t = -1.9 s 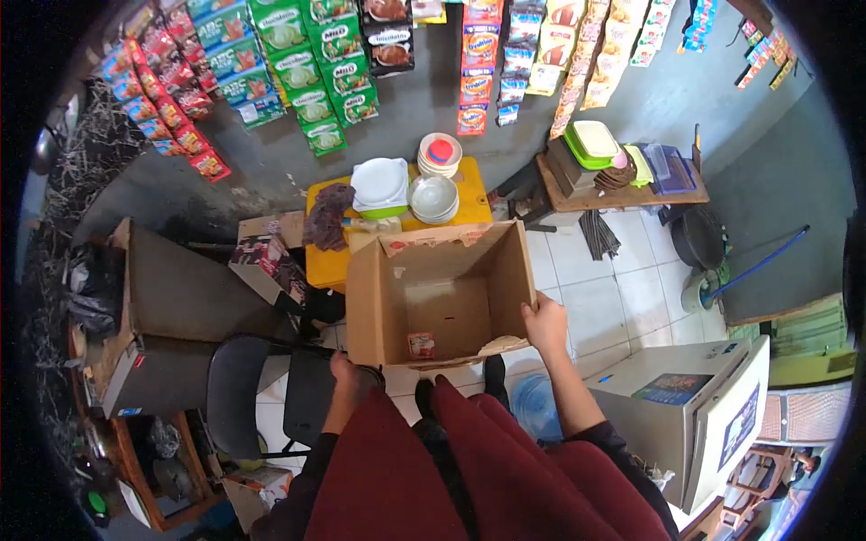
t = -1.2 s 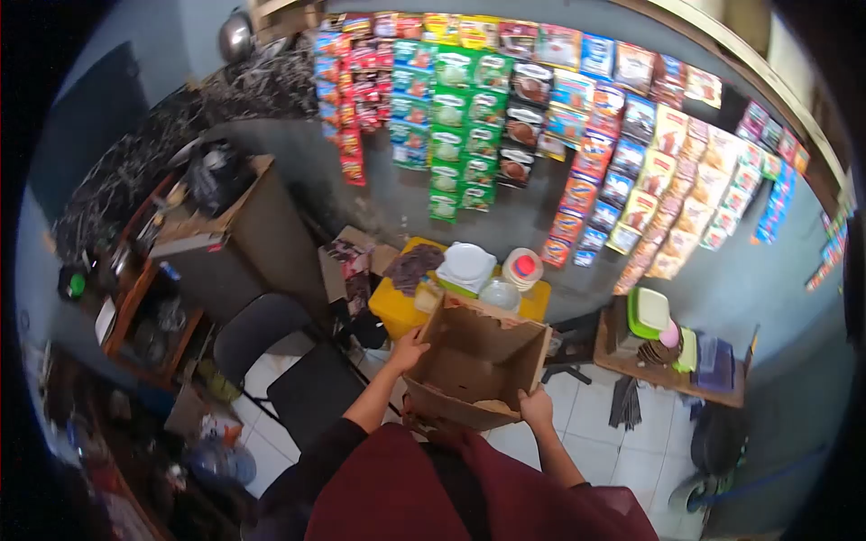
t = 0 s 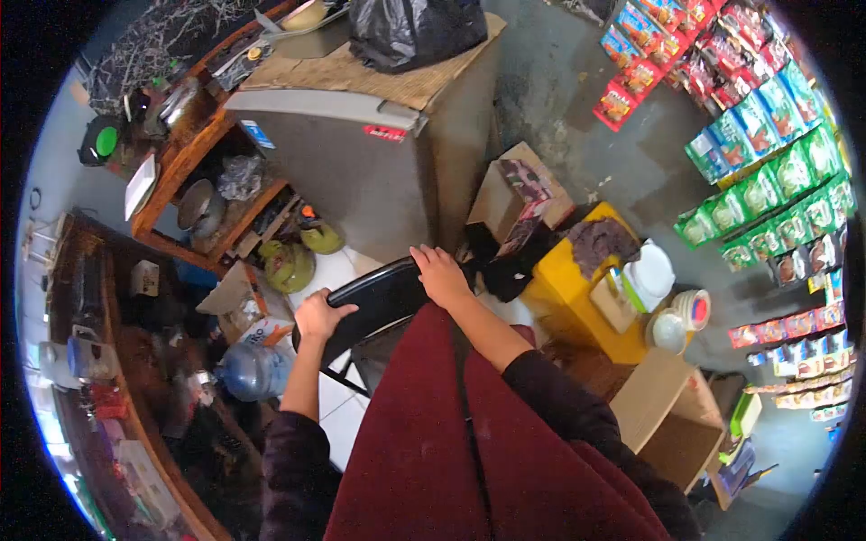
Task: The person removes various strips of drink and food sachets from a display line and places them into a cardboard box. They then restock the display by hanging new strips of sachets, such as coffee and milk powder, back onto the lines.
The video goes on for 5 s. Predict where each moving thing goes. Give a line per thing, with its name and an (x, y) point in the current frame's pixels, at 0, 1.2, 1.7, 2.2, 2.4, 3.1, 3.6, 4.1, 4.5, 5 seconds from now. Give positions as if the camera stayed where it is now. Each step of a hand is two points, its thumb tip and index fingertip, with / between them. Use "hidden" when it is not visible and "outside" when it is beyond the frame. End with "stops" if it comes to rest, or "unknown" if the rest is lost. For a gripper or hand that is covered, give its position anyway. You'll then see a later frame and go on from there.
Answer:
black folding chair: (379, 318) (342, 441) hidden hidden hidden hidden hidden hidden hidden hidden
blue Good Day sachet strip: (636, 38) (636, 38) (636, 38) (651, 14) outside outside outside outside outside outside
red Drink Beng-Beng sachet strip: (649, 68) (649, 68) (649, 68) (665, 59) (661, 44) (702, 4) (661, 47) (713, 21) (712, 3) (691, 40)
left hand: (354, 309)/(327, 304) (406, 314)/(397, 282) outside unknown
right hand: (422, 278)/(416, 253) (643, 369)/(647, 344) (757, 128)/(757, 110) outside/(727, 1) outside unknown

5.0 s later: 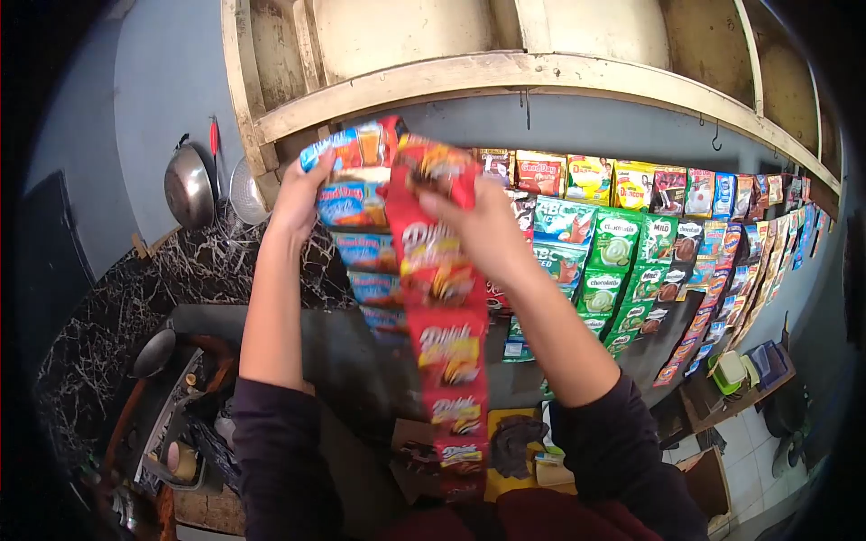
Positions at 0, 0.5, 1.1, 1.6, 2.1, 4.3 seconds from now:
blue Good Day sachet strip: (363, 223) (298, 169) (457, 296) (661, 361) (781, 396) hidden
red Drink Beng-Beng sachet strip: (444, 311) (529, 193) (676, 378) (763, 418) hidden hidden
left hand: (331, 151)/(343, 150) (217, 88)/(235, 70) (429, 249)/(434, 214) unknown
right hand: (423, 205)/(421, 191) (560, 3)/outside (782, 207)/(775, 195) unknown

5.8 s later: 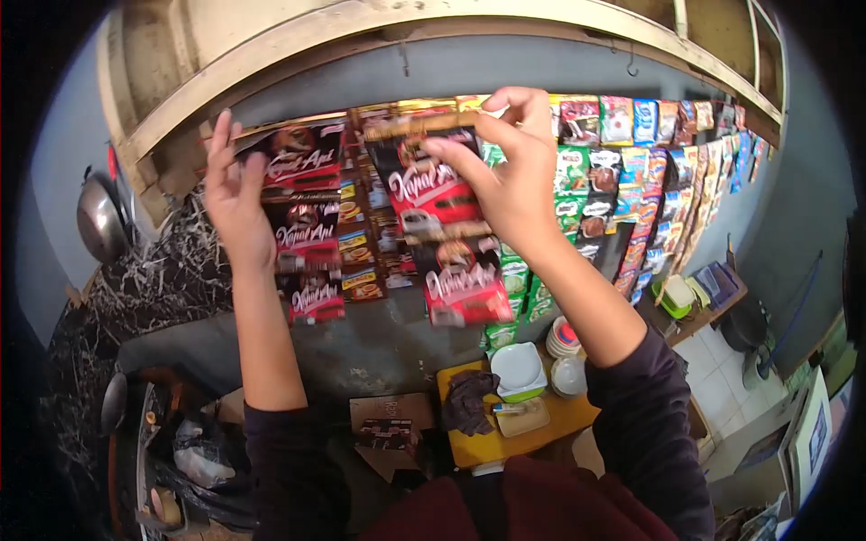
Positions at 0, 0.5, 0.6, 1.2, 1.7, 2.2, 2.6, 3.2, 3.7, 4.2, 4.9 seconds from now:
red-black Kapal Api sachet strip: (304, 223) (621, 321) (682, 332) (643, 444) (628, 436) hidden hidden hidden hidden hidden hidden
red-black Kapal Api sachet strip: (440, 216) (696, 358) (718, 377) (637, 456) (638, 431) hidden hidden hidden hidden hidden hidden
narrow red-black Kapal Api sachet strip: (419, 213) (419, 213) (419, 213) (419, 213) (419, 213) (419, 213) (410, 228) (370, 182) (399, 190) (673, 295) (634, 429)
teal ABC Iced sachet strip: (456, 229) (456, 229) (456, 229) (456, 229) (456, 229) (456, 229) (456, 220) (504, 112) (696, 109) (768, 328) (649, 452)
left hand: (249, 149)/(241, 131) (641, 248)/(643, 229) (696, 280)/(698, 270) (650, 436)/(652, 436) (624, 384)/(631, 366) (388, 175)/(373, 167) (403, 158)/(412, 164) (354, 123)/(360, 115) (393, 131)/(401, 123) (694, 286)/(698, 267) (661, 423)/(659, 413)
right hand: (436, 149)/(477, 142) (700, 368)/(716, 341) (724, 380)/(742, 364) (653, 464)/(655, 459) (641, 423)/(653, 419) (475, 195)/(505, 170) (453, 170)/(462, 182) (575, 50)/(570, 38) unknown

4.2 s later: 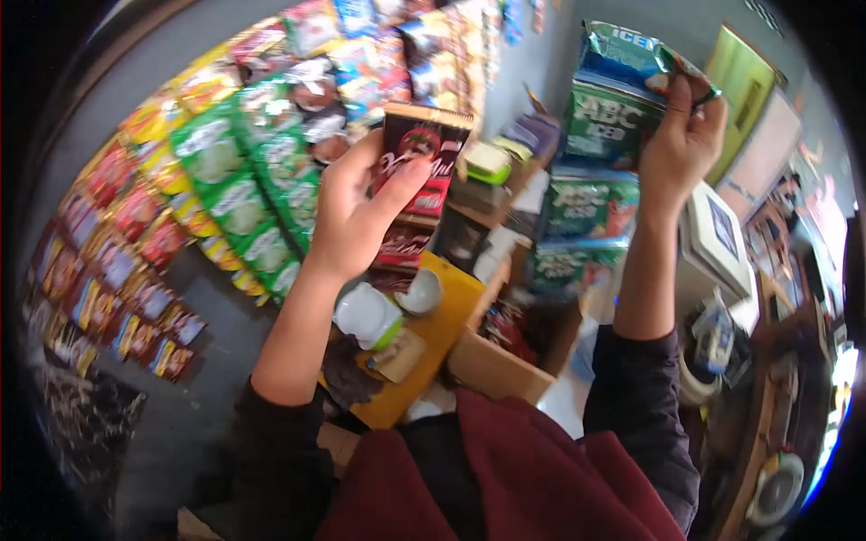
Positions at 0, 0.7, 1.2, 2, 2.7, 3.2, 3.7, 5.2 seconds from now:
narrow red-black Kapal Api sachet strip: (413, 189) (503, 319) hidden hidden hidden hidden hidden hidden
teal ABC Iced sachet strip: (602, 162) (548, 319) (523, 324) hidden hidden hidden hidden (603, 335)
green Chocolatos sachet strip: (237, 203) (237, 203) (237, 203) (240, 214) (235, 209) (144, 212) hidden (374, 258)
long green Milo sachet strip: (284, 162) (284, 162) (284, 162) (294, 166) (283, 172) (291, 66) (394, 17) (642, 175)
left hand: (422, 167)/(424, 135) (528, 301)/(521, 291) (510, 326)/(516, 308) (200, 169)/(176, 175) (188, 132)/(191, 144) unknown
right hand: (680, 83)/(679, 73) (570, 298)/(573, 298) (512, 338)/(518, 328) (259, 107)/(298, 93) (245, 64)/(255, 74) outside unknown

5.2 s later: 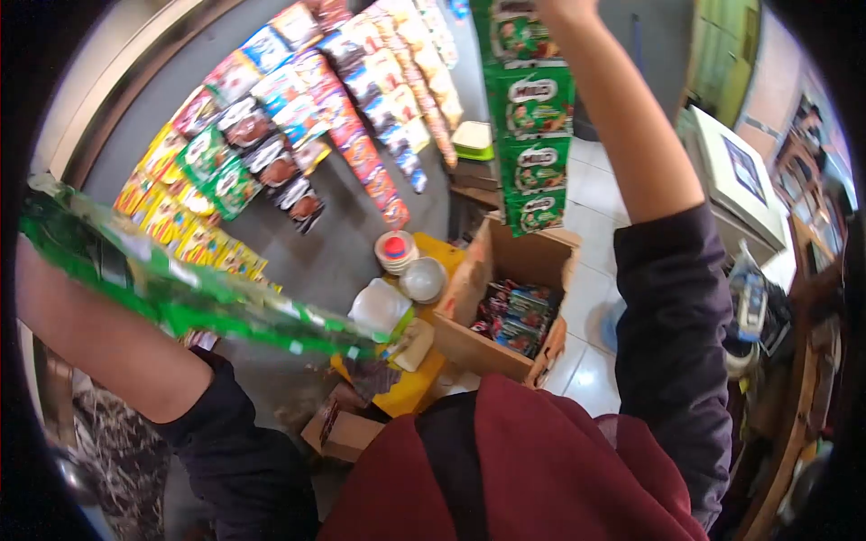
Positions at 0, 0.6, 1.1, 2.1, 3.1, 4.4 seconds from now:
green Chocolatos sachet strip: (189, 287) (444, 236) (513, 293) (484, 312) stops
long green Milo sachet strip: (530, 115) (532, 206) (533, 328) hidden hidden hidden
short green Milo sachet strip: (216, 173) (216, 173) (216, 173) (216, 173) (216, 173) (387, 203)
dark brown Chocolatos sachet strip: (273, 165) (273, 165) (273, 165) (273, 165) (275, 146) (523, 159)
right hand: outside (558, 183)/(569, 174) (546, 296)/(554, 279) (306, 203)/(306, 171) (227, 116)/(235, 119) (499, 77)/(521, 73)

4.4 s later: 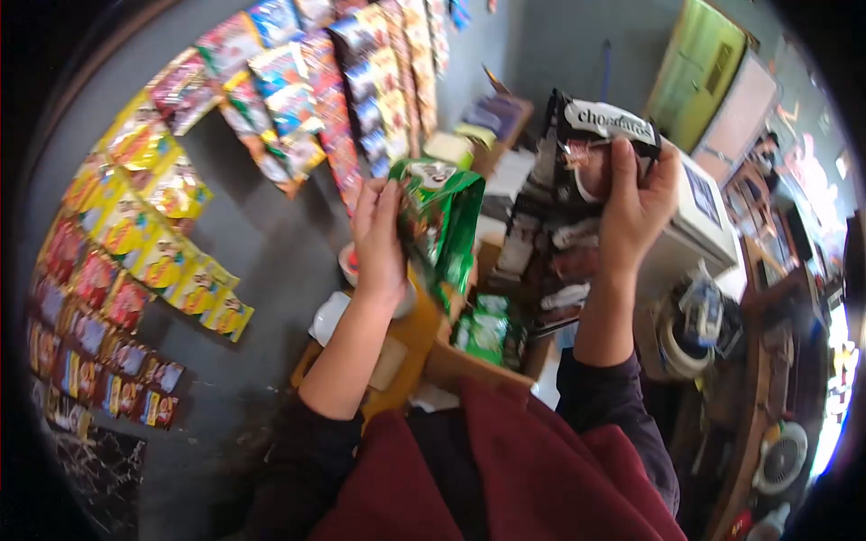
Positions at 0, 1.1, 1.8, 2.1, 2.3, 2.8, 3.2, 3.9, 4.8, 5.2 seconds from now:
short green Milo sachet strip: (440, 230) (486, 316) hidden hidden hidden hidden hidden hidden hidden hidden
black-gold ABC coffee sachet strip: (65, 417) (65, 417) hidden (51, 393) (55, 386) hidden hidden hidden (76, 460) hidden
brown Energen sachet strip: (101, 383) (101, 383) (101, 383) (88, 368) (89, 360) (70, 313) (47, 366) (46, 372) (47, 381) hidden
left hand: (390, 184)/(398, 187) (495, 346)/(494, 344) unknown
right hand: (617, 140)/(631, 140) (565, 366)/(562, 353) (61, 331)/(54, 319) unknown

